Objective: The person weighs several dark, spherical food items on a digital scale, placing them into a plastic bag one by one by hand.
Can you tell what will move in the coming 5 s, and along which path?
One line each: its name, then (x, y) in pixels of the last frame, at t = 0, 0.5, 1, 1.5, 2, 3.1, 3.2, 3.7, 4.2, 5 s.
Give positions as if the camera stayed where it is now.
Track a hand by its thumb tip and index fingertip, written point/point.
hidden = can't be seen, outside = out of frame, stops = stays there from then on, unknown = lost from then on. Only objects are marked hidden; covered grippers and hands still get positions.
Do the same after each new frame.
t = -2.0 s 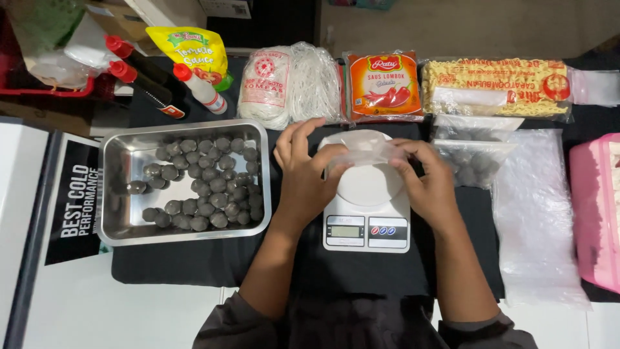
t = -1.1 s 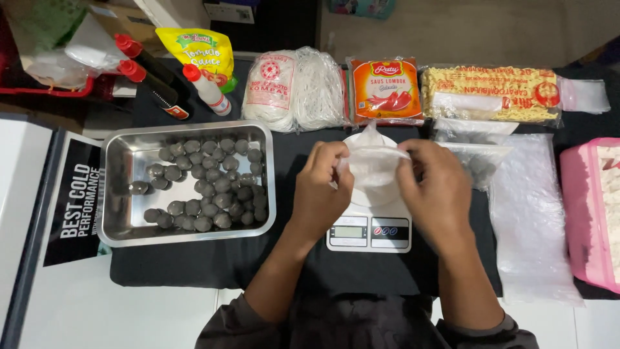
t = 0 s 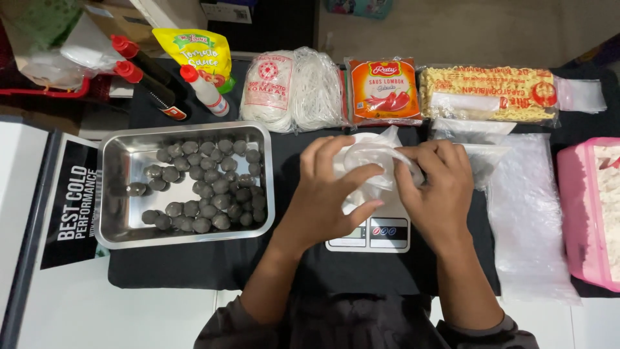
clear plastic bag: (378, 165) (380, 175) (374, 167) (410, 152) (411, 167) (366, 165) (367, 165) (366, 166) (369, 168) (373, 163)
left hand: (379, 202)/(378, 169) (375, 186)/(377, 161) (364, 187)/(374, 158) (351, 179)/(353, 181) (384, 203)/(383, 207) (353, 174)/(357, 154) (369, 189)/(365, 174) (365, 183)/(351, 177) (362, 176)/(367, 153) (363, 179)/(371, 158)
right hand: (401, 157)/(397, 152) (380, 172)/(389, 137) (350, 201)/(386, 138) (380, 180)/(454, 130) (370, 199)/(453, 143) (354, 196)/(372, 180) (360, 190)/(377, 178) (374, 166)/(380, 150) (389, 152)/(392, 150) (355, 184)/(390, 133)

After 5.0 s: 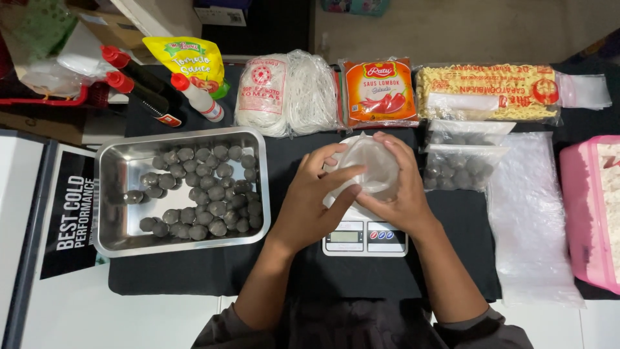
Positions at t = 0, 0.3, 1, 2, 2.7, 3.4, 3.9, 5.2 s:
clear plastic bag: (367, 170) (371, 167) (371, 168) (370, 170) (368, 168) (387, 166) (385, 164) (372, 170)
steel tray of dark balls: (183, 192) (183, 192) (183, 192) (183, 192) (183, 192) (184, 191) (211, 188) (215, 187)
dark food ball: (250, 175) (250, 175) (250, 175) (250, 175) hidden hidden hidden (365, 159)
left hand: (357, 187)/(365, 166) (349, 178)/(360, 158) (354, 184)/(364, 160) (354, 185)/(360, 155) (274, 173)/(269, 158) (249, 177)/(249, 166) (275, 157)/(280, 158) (373, 183)/(363, 152)
right hand: (351, 190)/(384, 139) (348, 196)/(397, 140) (343, 199)/(385, 139) (347, 191)/(374, 150) (350, 189)/(377, 157) (363, 179)/(410, 164) (361, 180)/(407, 157) (354, 185)/(389, 160)

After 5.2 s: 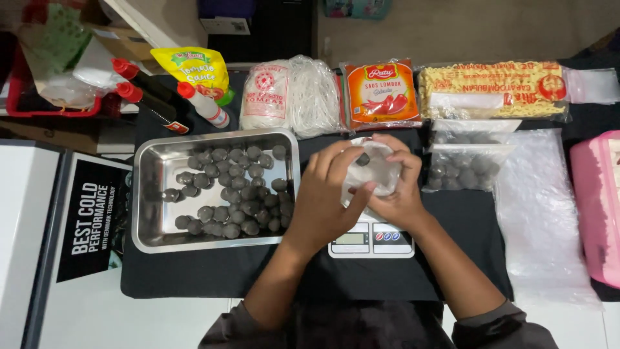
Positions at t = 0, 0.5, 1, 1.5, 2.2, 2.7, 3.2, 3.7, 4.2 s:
dark food ball: (362, 159) (365, 162) (371, 164) (363, 171) (366, 178) (363, 180) (363, 177) (364, 178) (368, 175)
dark food ball: (279, 185) (279, 185) (279, 185) (279, 185) (279, 185) (279, 181) (278, 177) (278, 173) (273, 161)
left hand: (372, 183)/(362, 152) (382, 196)/(373, 178) (382, 194)/(372, 188) (375, 194)/(376, 181) (365, 188)/(371, 162) (287, 180)/(278, 172) (288, 172)/(280, 169) (290, 177)/(274, 166) (285, 164)/(272, 154)
right hand: (355, 186)/(389, 160) (355, 196)/(382, 171) (354, 193)/(413, 138) (353, 194)/(383, 141) (354, 193)/(376, 151) (350, 195)/(368, 155) (354, 193)/(370, 154) (357, 193)/(375, 153) (353, 192)/(378, 156)

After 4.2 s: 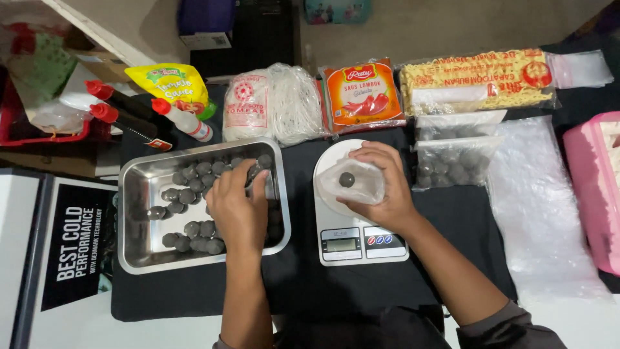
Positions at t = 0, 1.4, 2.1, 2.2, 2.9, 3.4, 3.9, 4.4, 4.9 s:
dark food ball: (347, 179) (348, 172) (354, 166) (354, 168) (358, 167) (350, 171) stops
dark food ball: (254, 172) (346, 181) stops
left hand: (266, 173)/(251, 165) (350, 202)/(341, 182) (362, 209)/(357, 194) (361, 211)/(359, 202) (339, 193)/(335, 168) (349, 204)/(346, 192) (361, 209)/(360, 179) (356, 207)/(352, 201) (349, 203)/(348, 186)
right hand: (336, 198)/(358, 158) (335, 197)/(351, 159) (337, 199)/(363, 158) (337, 203)/(362, 160) (334, 202)/(371, 149) (331, 203)/(355, 159) (332, 207)/(348, 161) (337, 198)/(364, 160) (333, 199)/(362, 159)

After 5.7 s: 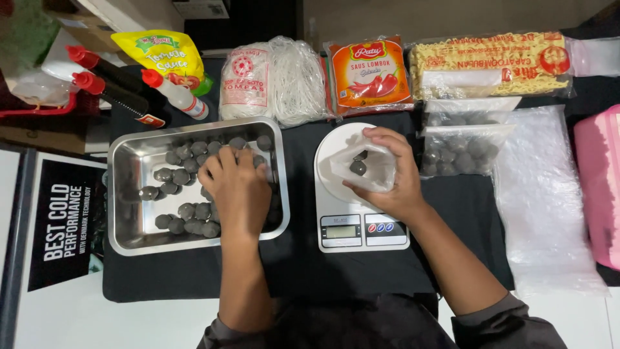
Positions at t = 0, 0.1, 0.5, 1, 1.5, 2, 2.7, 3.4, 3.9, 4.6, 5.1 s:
dark food ball: hidden (262, 164) (260, 153) (283, 149) (362, 172) (352, 172) (350, 169) (362, 178) (358, 169) stops
left hand: (261, 168)/(249, 157) (267, 172)/(253, 160) (266, 159)/(255, 146) (298, 153)/(280, 143) (351, 185)/(356, 170) (361, 198)/(356, 186) (366, 196)/(351, 174) (346, 187)/(340, 158) (340, 179)/(336, 159) (229, 156)/(196, 141) (256, 164)/(262, 143)
right hand: (341, 181)/(374, 140) (339, 186)/(380, 141) (343, 183)/(375, 144) (335, 184)/(366, 146) (336, 187)/(361, 150) (340, 190)/(362, 153) (340, 188)/(361, 152) (344, 186)/(386, 160) (342, 184)/(382, 150) (345, 179)/(373, 148) (346, 179)/(373, 148)

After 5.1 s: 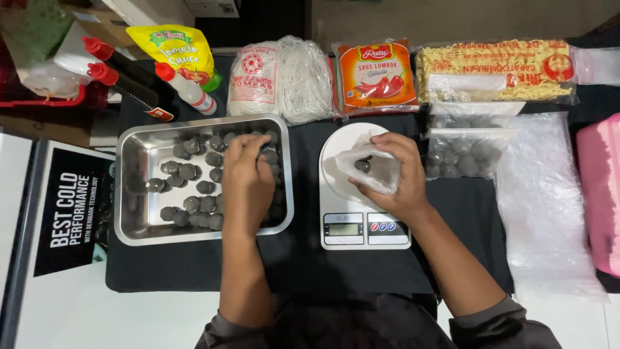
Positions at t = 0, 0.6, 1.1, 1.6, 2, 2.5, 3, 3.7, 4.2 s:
dark food ball: (187, 172) (188, 163) (189, 157) (246, 159) (296, 160) (365, 163) (364, 161) (360, 161) (355, 171)
left hand: (262, 159)/(269, 139) (194, 170)/(175, 152) (196, 157)/(184, 140) (362, 174)/(374, 165) (361, 165)/(357, 153) (376, 183)/(360, 153) (379, 182)/(353, 165) (375, 182)/(349, 171) (373, 181)/(360, 157)
right hand: (350, 175)/(378, 146) (348, 180)/(381, 146) (341, 179)/(370, 140) (342, 178)/(365, 139) (344, 176)/(364, 139) (345, 178)/(364, 142) (346, 177)/(360, 142) stops

